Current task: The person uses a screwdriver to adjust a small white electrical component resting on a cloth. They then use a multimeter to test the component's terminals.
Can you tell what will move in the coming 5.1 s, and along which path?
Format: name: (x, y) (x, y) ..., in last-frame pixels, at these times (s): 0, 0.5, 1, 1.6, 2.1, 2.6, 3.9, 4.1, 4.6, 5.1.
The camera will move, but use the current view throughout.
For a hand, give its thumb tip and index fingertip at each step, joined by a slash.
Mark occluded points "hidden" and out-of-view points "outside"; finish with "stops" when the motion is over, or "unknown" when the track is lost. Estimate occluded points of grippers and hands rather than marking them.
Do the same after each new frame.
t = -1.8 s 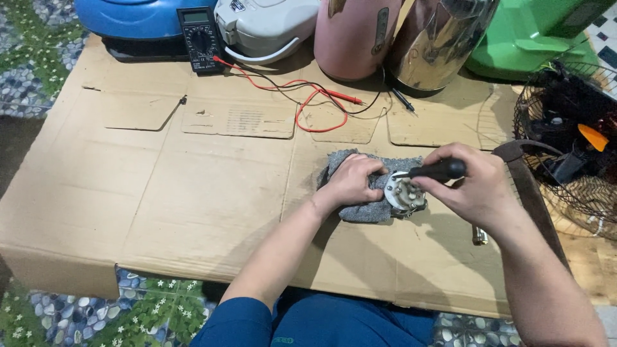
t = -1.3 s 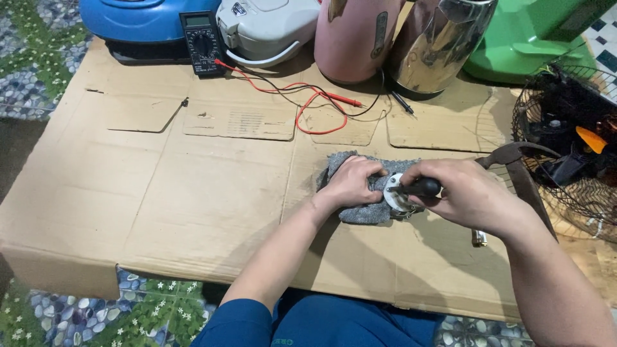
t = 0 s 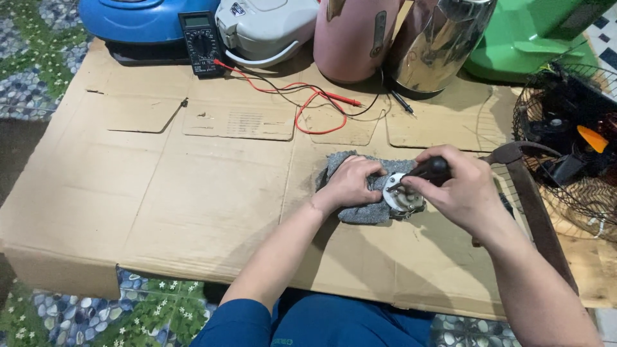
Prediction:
black-handled screwdriver: (420, 173) (415, 176) (408, 180) (422, 172) (417, 166) (423, 166) (428, 169) (423, 167) (418, 161) (426, 168)
right hand: (406, 180)/(421, 160) (404, 194)/(415, 172) (415, 178)/(418, 181) (435, 176)/(437, 172) (445, 158)/(435, 164) (438, 167)/(438, 163) (443, 168)/(442, 164) (428, 175)/(441, 162) (417, 170)/(422, 143) (432, 166)/(444, 157)

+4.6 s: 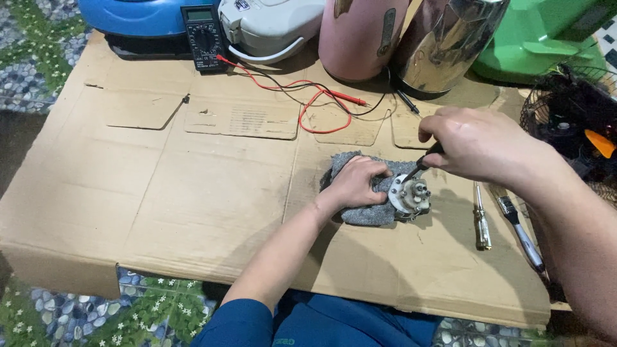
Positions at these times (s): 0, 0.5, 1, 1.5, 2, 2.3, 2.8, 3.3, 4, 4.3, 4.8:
black-handled screwdriver: (427, 159) (435, 166) (437, 166) (427, 163) (451, 169) (453, 189) (453, 190) (440, 189) (438, 186) (438, 186) (460, 207)
right hand: (426, 167)/(431, 141) (441, 163)/(454, 154) (444, 160)/(457, 155) (438, 162)/(438, 162) (469, 177)/(472, 166) (473, 196)/(476, 188) (464, 200)/(479, 193) (466, 190)/(455, 199) (458, 185)/(464, 188) (443, 186)/(442, 190) (480, 212)/(488, 216)

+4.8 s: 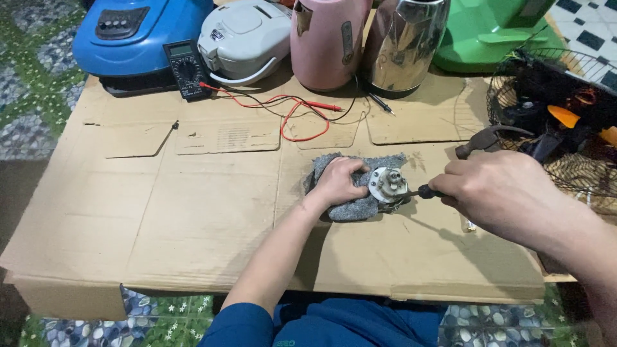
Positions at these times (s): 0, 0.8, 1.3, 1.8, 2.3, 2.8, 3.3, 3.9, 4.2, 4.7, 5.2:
black-handled screwdriver: (429, 192) (426, 190) (428, 188) (427, 182) (409, 190) (457, 192) (469, 164) (454, 163) (444, 165) (427, 144) (435, 146)
right hand: (447, 194)/(455, 197) (450, 199)/(453, 200) (467, 189)/(459, 188) (433, 184)/(451, 175) (413, 195)/(421, 199) (460, 196)/(474, 178) (491, 144)/(475, 159) (461, 148)/(452, 163) (446, 157)/(441, 171) (412, 144)/(426, 155) (441, 120)/(438, 131)

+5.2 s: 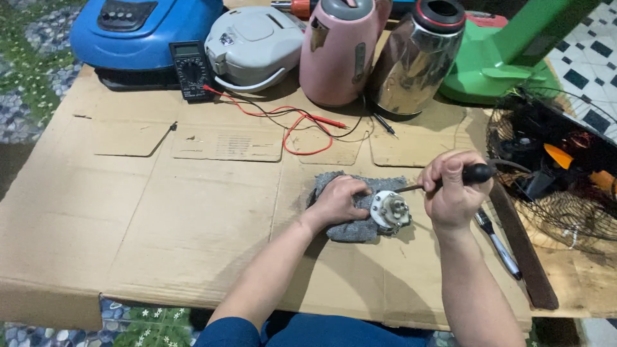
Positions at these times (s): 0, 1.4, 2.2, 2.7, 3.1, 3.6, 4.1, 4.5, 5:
black-handled screwdriver: (445, 180) (440, 190) (423, 172) (428, 170) (408, 172) (418, 168) (439, 185) (433, 213) (429, 208)
right hand: (455, 155)/(450, 165) (463, 172)/(454, 179) (410, 151)/(412, 148) (439, 141)/(427, 149) (383, 177)/(393, 183) (413, 138)/(420, 152) (454, 163)/(441, 185) (465, 201)/(441, 213) (449, 215)/(430, 218)

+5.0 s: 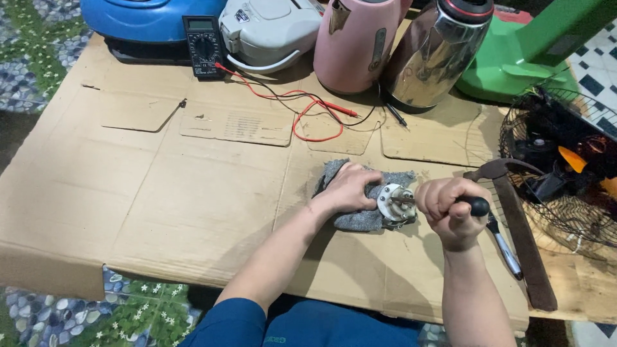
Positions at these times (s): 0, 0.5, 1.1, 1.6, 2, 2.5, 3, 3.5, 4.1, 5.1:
black-handled screwdriver: (443, 202) (432, 180) (429, 206) (395, 194) (395, 172) (417, 197) (476, 227) (494, 252) (477, 245) (477, 245)
right hand: (466, 210)/(443, 212) (430, 181)/(439, 193) (444, 236)/(418, 216) (399, 217)/(391, 208) (373, 172)/(380, 159) (388, 216)/(405, 213) (476, 213)/(466, 220) (513, 250)/(513, 252) (501, 264)/(481, 255) (490, 263)/(473, 267)

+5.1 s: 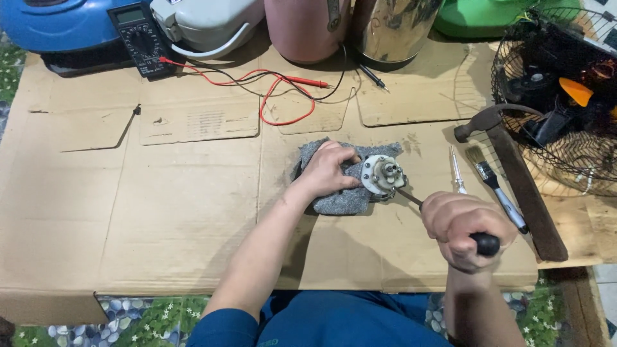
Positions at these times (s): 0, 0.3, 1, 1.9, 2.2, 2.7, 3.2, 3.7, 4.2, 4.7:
black-handled screwdriver: (449, 222) (447, 189) (452, 189) (448, 163) (429, 161) (426, 159) (428, 152) (430, 142) (424, 127) (502, 166)
left hand: (359, 185)/(356, 165) (358, 179)/(356, 158) (357, 178)/(358, 157) (357, 173)/(358, 152) (358, 175)/(357, 153) (357, 175)/(357, 153) (357, 174)/(355, 152) (355, 177)/(355, 156) (356, 172)/(356, 150) (352, 170)/(353, 151)
right hand: (461, 243)/(450, 244) (431, 205)/(444, 213) (435, 192)/(442, 201) (446, 180)/(431, 170) (414, 190)/(408, 173) (413, 189)/(402, 171) (423, 179)/(409, 167) (424, 166)/(422, 168) (430, 109)/(414, 121) (480, 171)/(479, 168)

